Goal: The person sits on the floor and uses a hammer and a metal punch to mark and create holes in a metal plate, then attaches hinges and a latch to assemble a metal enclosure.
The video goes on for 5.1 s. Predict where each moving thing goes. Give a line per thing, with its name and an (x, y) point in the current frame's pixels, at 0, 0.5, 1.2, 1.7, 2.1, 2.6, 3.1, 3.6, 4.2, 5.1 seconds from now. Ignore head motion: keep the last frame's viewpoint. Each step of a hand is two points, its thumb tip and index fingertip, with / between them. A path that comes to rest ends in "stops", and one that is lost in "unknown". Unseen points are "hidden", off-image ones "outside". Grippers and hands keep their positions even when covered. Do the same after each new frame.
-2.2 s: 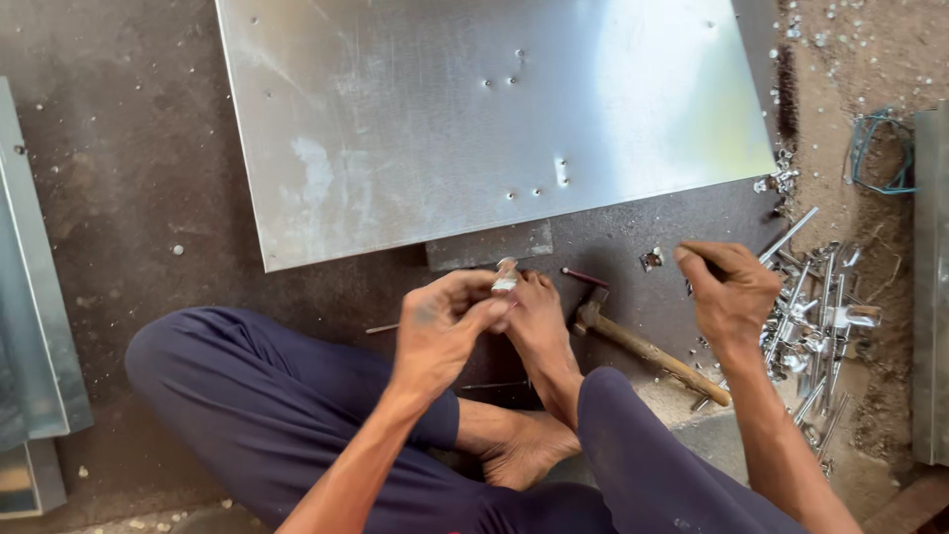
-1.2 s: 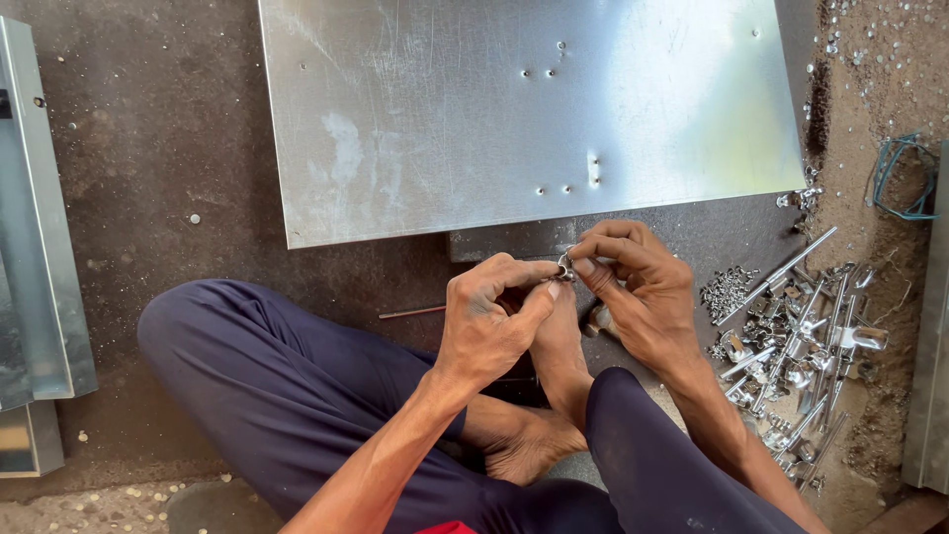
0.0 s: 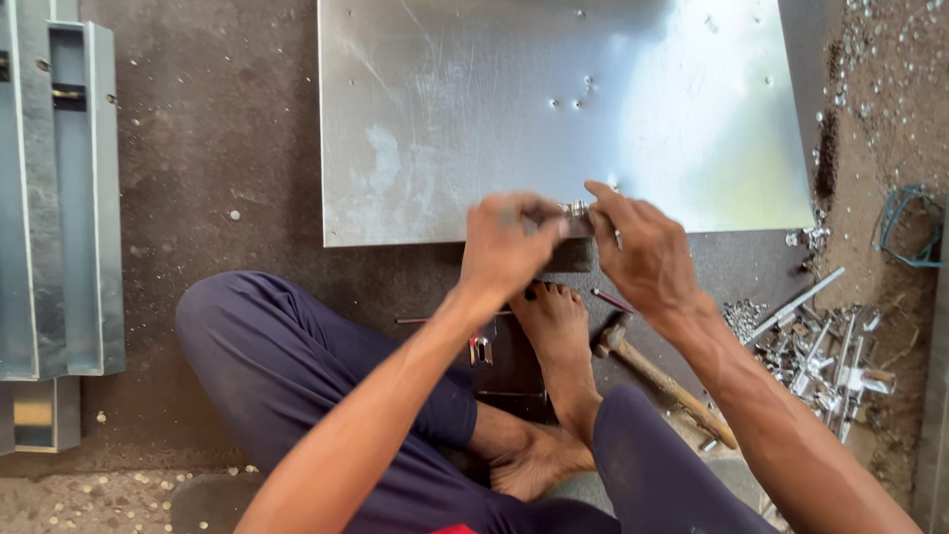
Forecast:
galvanized metal door panel: (560, 101) (561, 81) (598, 119) (527, 67) (517, 15) (502, 49) (485, 70) (478, 68) (489, 70) (489, 85)
wooden-handled hammer: (660, 380) (660, 380) (660, 380) (660, 380) (660, 380) (660, 380) (660, 380) (658, 348) (638, 303) (645, 269)
rectangular steel block: (564, 257) (564, 257) (564, 257) (564, 257) (536, 237) (546, 213) stops
small shiny metal bracket: (577, 212) (638, 218) hidden hidden hidden hidden hidden hidden hidden hidden
left hand: (561, 224)/(556, 213) (438, 272)/(414, 196) (464, 215)/(459, 204) (567, 209)/(566, 214) (553, 154)/(556, 158) (526, 187)/(524, 194) (515, 239)/(516, 233) (518, 237)/(501, 207) (524, 233)/(493, 194) (518, 243)/(491, 204)
right hand: (590, 222)/(587, 186) (583, 237)/(603, 212) (623, 200)/(613, 215) (657, 231)/(597, 218) (530, 263)/(575, 190) (683, 197)/(672, 197) (650, 222)/(656, 220) (657, 350)/(677, 322) (654, 343)/(644, 332) (633, 303)/(631, 306)

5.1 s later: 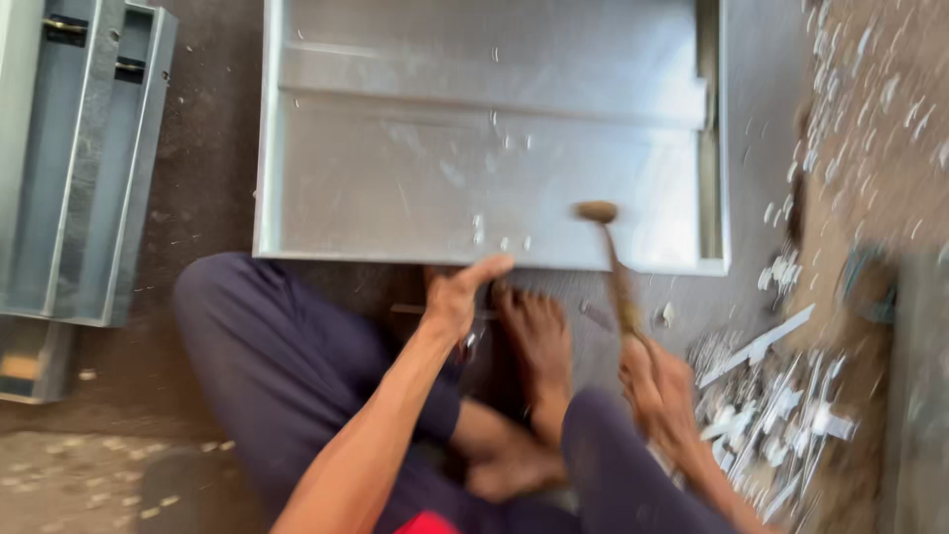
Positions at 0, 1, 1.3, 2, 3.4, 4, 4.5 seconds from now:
galvanized metal door panel: (494, 119) (525, 86) (555, 94) (553, 101) (561, 99) stops
wooden-handled hammer: (624, 297) (697, 180) (616, 279) (813, 423) (659, 404) stops
small shiny metal catch: (666, 314) (666, 314) (666, 314) (666, 314) (629, 293) (682, 292) (660, 300)
left hand: (509, 266)/(487, 229) (534, 237)/(532, 241) (517, 235)/(498, 207) (511, 243)/(490, 211) (619, 287)/(643, 289) (672, 304)/(686, 280) (661, 312)/(664, 280)
right hand: (615, 334)/(615, 339) (640, 240)/(658, 244) (632, 342)/(621, 345) (710, 413)/(683, 385) (776, 345)/(773, 342) (688, 310)/(689, 306) (693, 312)/(690, 306)

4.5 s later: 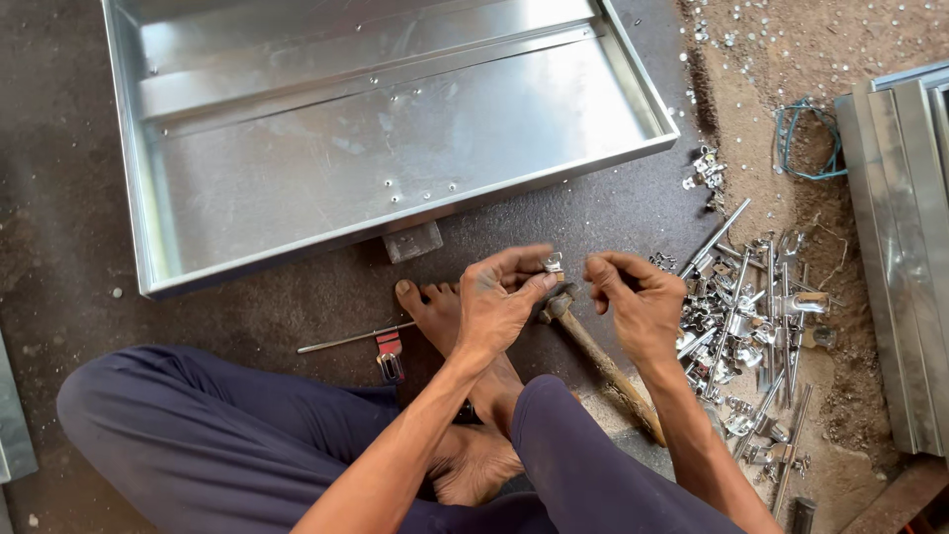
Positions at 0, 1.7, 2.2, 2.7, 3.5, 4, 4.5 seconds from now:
galvanized metal door panel: (378, 104) hidden outside (395, 118) (395, 139) (385, 119) (406, 122)
wooden-handled hammer: (601, 360) (601, 360) (601, 360) (601, 360) (601, 360) (619, 335) (483, 278)
small shiny metal catch: (553, 264) outside outside hidden hidden hidden hidden
right hand: (590, 264)/(589, 258) (352, 38)/(368, 22) outside (450, 208)/(444, 211) (534, 261)/(549, 253) (658, 366)/(661, 350) (533, 309)/(538, 323)

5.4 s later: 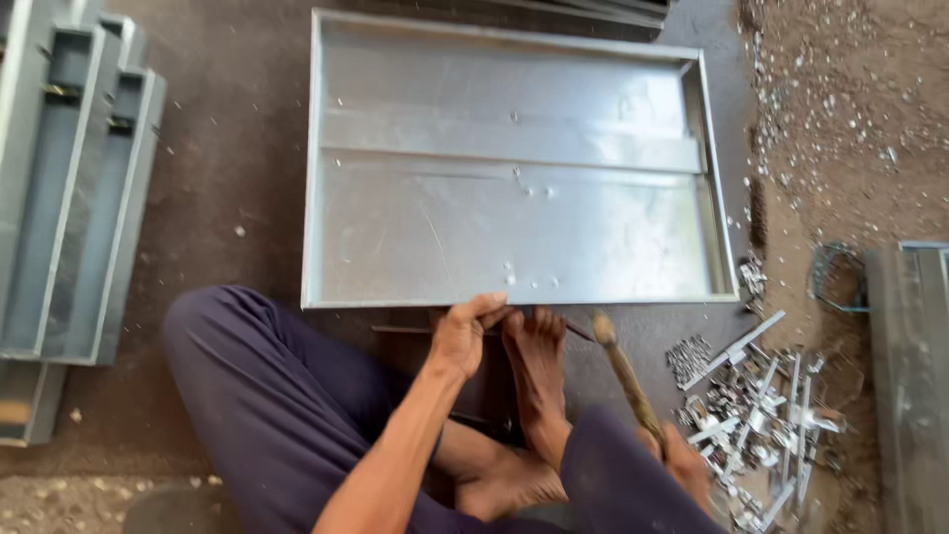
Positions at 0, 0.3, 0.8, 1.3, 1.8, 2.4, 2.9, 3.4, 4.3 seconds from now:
galvanized metal door panel: (516, 166) (539, 166) (550, 126) (545, 153) (526, 150) (525, 130) (522, 128) (535, 152) (396, 194)
wooden-handled hammer: (632, 390) (646, 351) (637, 343) (648, 367) (658, 388) (565, 285) (810, 346) (659, 366) (634, 318)
rectangular steel block: hidden hidden (517, 273) (499, 289) (499, 289) (499, 289) (499, 289) (499, 289) hidden
left hand: (497, 296)/(499, 289) (512, 248)/(521, 253) (513, 186)/(522, 193) (465, 268)/(450, 271) (396, 221)/(359, 219) (393, 219)/(361, 214) (393, 227)/(362, 223) (407, 243)/(349, 197) (165, 109)/(178, 120)
right hand: (643, 422)/(653, 420) (634, 371)/(649, 353) (497, 291)/(510, 254) (558, 289)/(572, 259) (660, 409)/(664, 405) (593, 335)/(595, 347) (626, 348)/(621, 367) (651, 390)/(663, 405) (570, 382)/(570, 356)

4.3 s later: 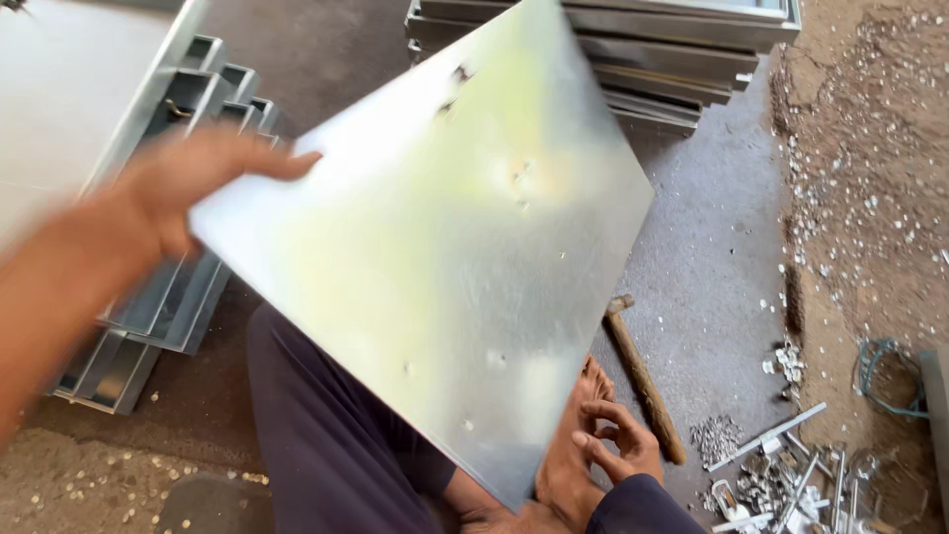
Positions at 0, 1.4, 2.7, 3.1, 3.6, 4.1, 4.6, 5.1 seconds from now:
galvanized metal door panel: (445, 245) (575, 261) (562, 280) (563, 250) stops
small shiny metal bracket: (460, 74) (486, 217) stops
small shiny metal catch: (445, 108) (492, 239) (492, 239) (492, 239) (492, 239) hidden hidden hidden
latch bolt rod with hasp: (473, 398) (473, 398) (522, 295) (514, 278) (533, 284) (502, 283) stops
small shiny metal bracket: hidden (437, 289) (617, 289) (612, 262) (604, 265) (558, 256) stops
left hand: (312, 162)/(309, 171) (431, 296)/(432, 284) (617, 285)/(619, 285) (610, 263)/(612, 265) (589, 262)/(588, 267) (548, 259)/(549, 253) stops
right hand: (579, 432)/(581, 409) (742, 409)/(735, 417) (723, 415)/(731, 417) (725, 358)/(730, 356) (656, 293)/(659, 296) (564, 244)/(564, 249) (558, 251)/(562, 248) (557, 247)/(565, 247)

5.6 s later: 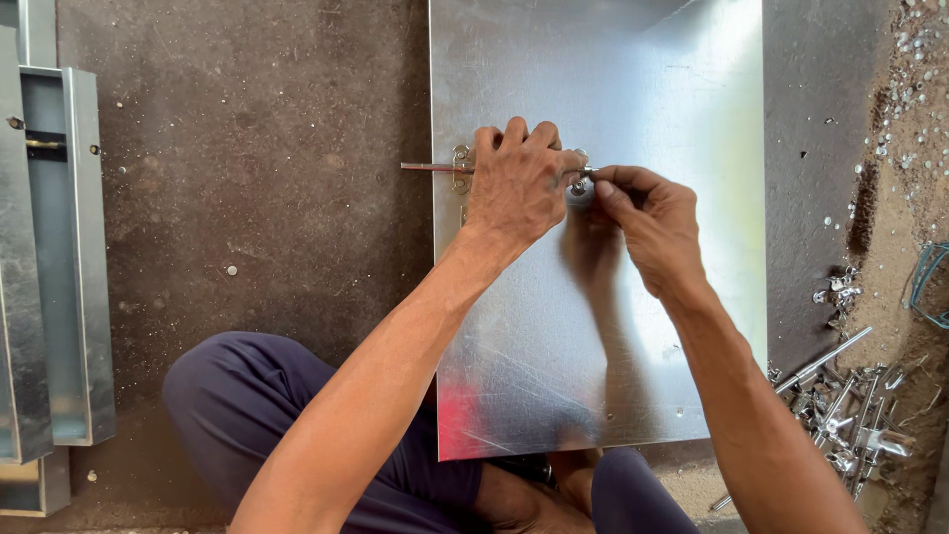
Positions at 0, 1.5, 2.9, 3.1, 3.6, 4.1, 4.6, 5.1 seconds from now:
galvanized metal door panel: (598, 205) (692, 229) (576, 128) (552, 52) (515, 101) (523, 143) (534, 125) (541, 124)
wooden-handled hammer: hidden hidden outside outside (728, 511) (698, 476) (706, 296) (726, 267)
small shiny metal bracket: (461, 168) (687, 152) hidden hidden hidden hidden hidden hidden
latch bolt rod with hasp: (492, 169) (688, 146) (607, 313) (578, 236) (551, 275) (540, 348) (540, 330) (538, 331)
small shiny metal bracket: (581, 178) (741, 155) hidden hidden hidden hidden hidden hidden
left hand: (565, 173)/(577, 166) (645, 393)/(617, 163) (521, 179)/(557, 165) (507, 122)/(550, 109) (495, 156)/(525, 153) (482, 230)/(505, 224) (477, 212)/(501, 208) (477, 212)/(501, 210)
right hand: (604, 185)/(594, 173) (753, 181)/(763, 130) (594, 330)/(626, 266) (517, 321)/(586, 227) (634, 274)/(661, 254) (655, 357)/(651, 347) (659, 357)/(638, 361) (692, 356)/(657, 363)

